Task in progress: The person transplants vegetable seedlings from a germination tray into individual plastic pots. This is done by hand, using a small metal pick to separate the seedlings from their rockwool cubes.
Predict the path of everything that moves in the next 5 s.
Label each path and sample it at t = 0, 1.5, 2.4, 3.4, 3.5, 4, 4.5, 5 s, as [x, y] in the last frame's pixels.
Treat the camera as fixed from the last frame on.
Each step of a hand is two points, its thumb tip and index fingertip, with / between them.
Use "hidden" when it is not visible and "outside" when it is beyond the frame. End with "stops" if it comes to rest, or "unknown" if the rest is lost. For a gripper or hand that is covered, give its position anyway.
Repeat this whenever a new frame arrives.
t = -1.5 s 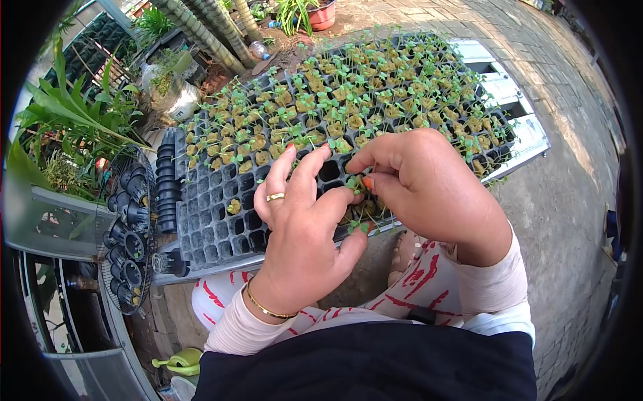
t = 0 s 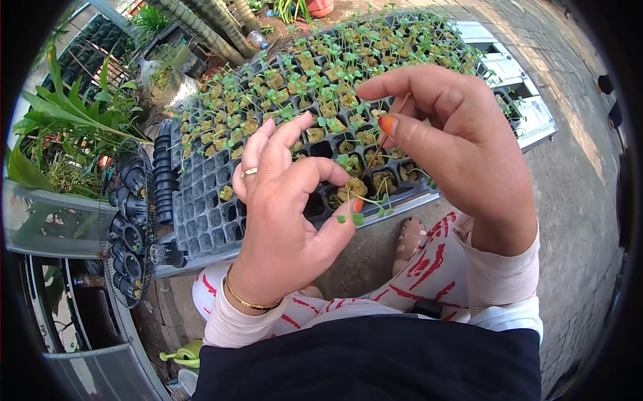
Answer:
seedling in rockwool cube: [352, 190] [236, 218] [243, 215] [247, 215] [249, 216] [249, 214] [227, 216] [235, 222]
thin metal pick: [397, 118] [205, 277] [212, 237] [217, 228] [222, 230] [210, 228] [244, 196] [223, 220]
left hand: [341, 208]/[334, 181] [248, 238]/[225, 201] [257, 232]/[229, 195] [257, 228]/[234, 194] [259, 230]/[236, 194] [253, 228]/[237, 193] [209, 227]/[239, 184] [224, 236]/[242, 186]
right hand: [396, 128]/[371, 104] [254, 319]/[193, 292] [243, 264]/[212, 255] [247, 247]/[215, 239] [251, 247]/[220, 240] [254, 243]/[201, 245] [294, 179]/[246, 134] [274, 212]/[211, 199]

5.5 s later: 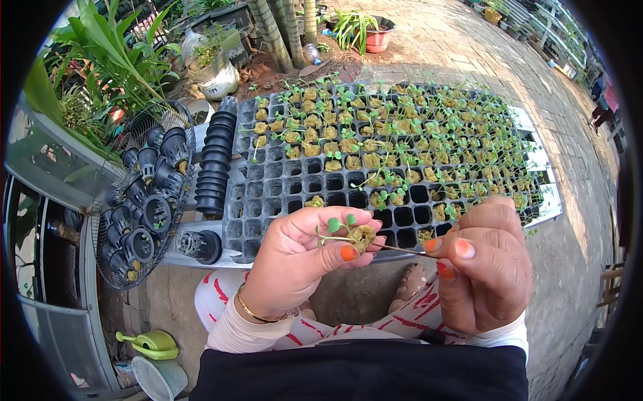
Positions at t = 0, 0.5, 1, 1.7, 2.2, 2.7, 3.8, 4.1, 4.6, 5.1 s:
seedling in rockwool cube: [361, 238] [362, 236] [362, 237] [364, 237] [362, 239] [360, 240] [369, 266] [365, 259] [350, 237] [350, 244]
thin metal pick: [404, 251] [396, 250] [391, 253] [399, 253] [404, 257] [413, 270] [417, 263] [425, 263] hidden hidden
left hand: [355, 248]/[363, 213] [356, 245]/[363, 211] [358, 248]/[362, 211] [360, 250]/[361, 212] [358, 253]/[360, 215] [355, 249]/[358, 216] [358, 269]/[376, 243] [352, 258]/[373, 239] [325, 232]/[356, 215] [325, 242]/[356, 221]
right hand: [436, 264]/[448, 244] [410, 273]/[423, 268] [407, 286]/[418, 281] [413, 281]/[427, 271] [420, 274]/[438, 263] [434, 279]/[445, 263] [448, 264]/[456, 243] [459, 251]/[464, 223] [393, 268]/[390, 252] [390, 290]/[400, 281]

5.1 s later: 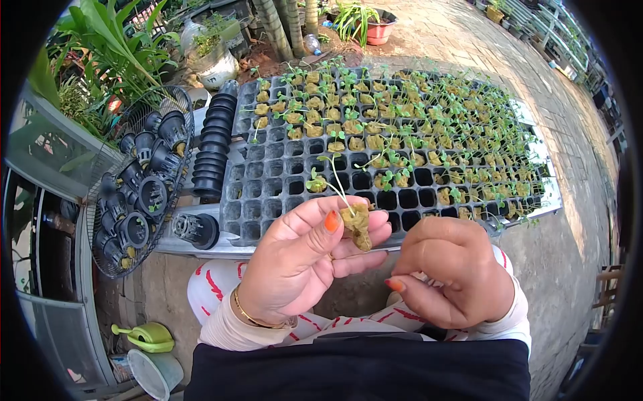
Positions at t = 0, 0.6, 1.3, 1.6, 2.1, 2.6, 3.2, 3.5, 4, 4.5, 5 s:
seedling in rockwool cube: [356, 223] [363, 221] [372, 220] [371, 219] [366, 213] [368, 214] [362, 214] [354, 209] [340, 208] [323, 201] [282, 199]
left hand: [330, 219]/[361, 199] [340, 223]/[361, 191] [350, 218]/[368, 191] [346, 221]/[365, 193] [341, 221]/[363, 187] [341, 222]/[364, 189] [334, 218]/[357, 186] [324, 213]/[347, 184] [315, 214]/[335, 184] [293, 207]/[315, 176] [245, 206]/[270, 169]
right hand: [398, 273]/[409, 261] [380, 265]/[405, 234] [381, 243]/[396, 209] [386, 239]/[399, 205] [396, 230]/[404, 188] [407, 226]/[412, 181] [405, 236]/[406, 184] [407, 242]/[398, 229] [368, 227]/[375, 215] [379, 229]/[377, 215] [360, 221]/[344, 208]

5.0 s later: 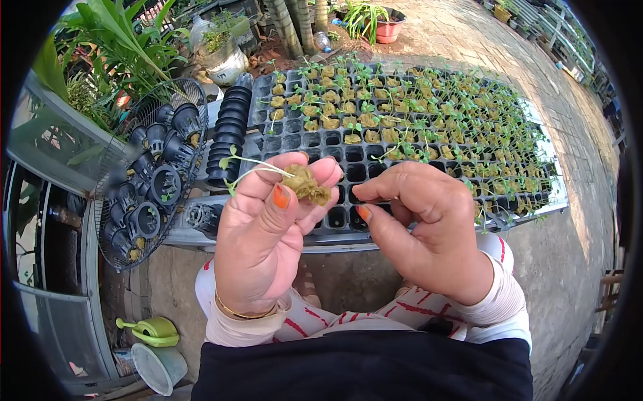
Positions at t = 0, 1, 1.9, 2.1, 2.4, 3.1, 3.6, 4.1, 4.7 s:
seedling in rockwool cube: [304, 184] [236, 179] [253, 164] [251, 166] [253, 168] [258, 173] [256, 173] [248, 177] [254, 173]
left hand: [269, 190]/[292, 156] [210, 179]/[241, 149] [216, 164]/[253, 141] [215, 164]/[253, 140] [219, 165]/[254, 143] [222, 177]/[255, 151] [216, 176]/[252, 148] [211, 182]/[253, 145] [218, 177]/[248, 151]
right hand: [378, 209]/[364, 195] [336, 171]/[328, 165] [278, 194]/[283, 177] [281, 194]/[289, 184] [288, 197]/[294, 184] [291, 204]/[296, 189] [294, 208]/[293, 189] [282, 194]/[287, 194] [282, 200]/[291, 198]

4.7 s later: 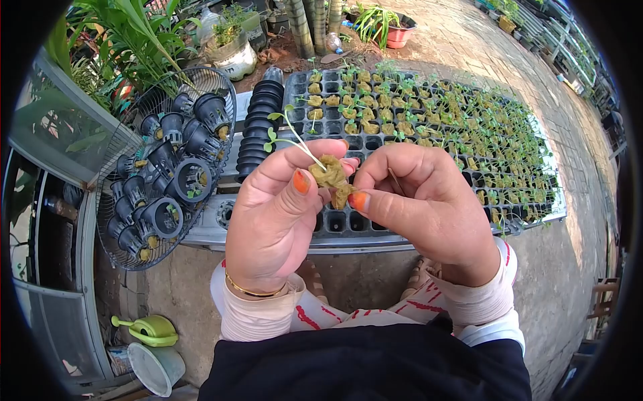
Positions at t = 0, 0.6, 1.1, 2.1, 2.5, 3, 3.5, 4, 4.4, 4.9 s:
seedling in rockwool cube: [330, 174] [323, 169] [327, 170] [315, 167] [311, 162] [311, 162] [314, 163] [316, 166] [309, 162] [309, 160]
left hand: [296, 177]/[322, 151] [287, 170]/[315, 138] [288, 170]/[318, 149] [277, 169]/[309, 144] [275, 167]/[301, 129] [272, 165]/[302, 131] [268, 163]/[304, 132] [270, 167]/[318, 133] [265, 164]/[310, 134] [295, 168]/[300, 137]
right hand: [355, 204]/[362, 202] [367, 201]/[375, 210] [362, 195]/[350, 166] [362, 199]/[363, 197] [364, 183]/[366, 175] [357, 183]/[357, 180] [352, 196]/[344, 174] [353, 199]/[355, 187] [360, 201]/[363, 193] [359, 185]/[361, 167]

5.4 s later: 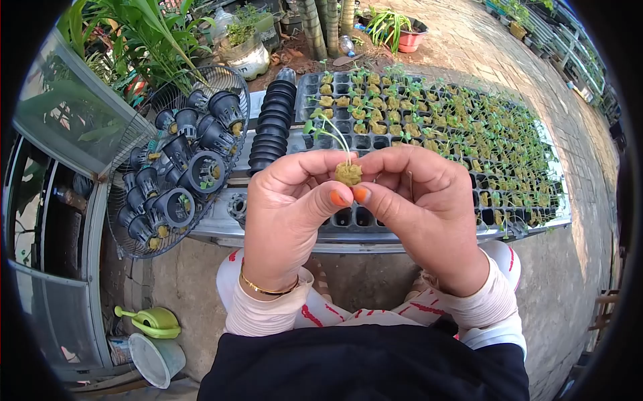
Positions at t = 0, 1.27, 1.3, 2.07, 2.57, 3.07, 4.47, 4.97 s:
seedling in rockwool cube: [348, 173] [434, 177] [434, 177] [423, 182] [437, 172] [453, 159] [484, 138] [473, 141]
thin metal pick: [411, 184] [482, 175] [483, 175] [473, 191] [486, 185] [499, 177] hidden hidden
left hand: [348, 191]/[347, 154] [252, 225]/[223, 179] [252, 225]/[222, 179] [264, 217]/[243, 212] [265, 217]/[241, 193] [263, 228]/[236, 191] [282, 223]/[249, 189] [261, 228]/[223, 202]
right hand: [356, 198]/[358, 167] [434, 198]/[438, 163] [434, 199]/[437, 163] [424, 204]/[426, 171] [437, 195]/[439, 162] [453, 178]/[455, 145] [486, 157]/[488, 128] [476, 158]/[478, 131]

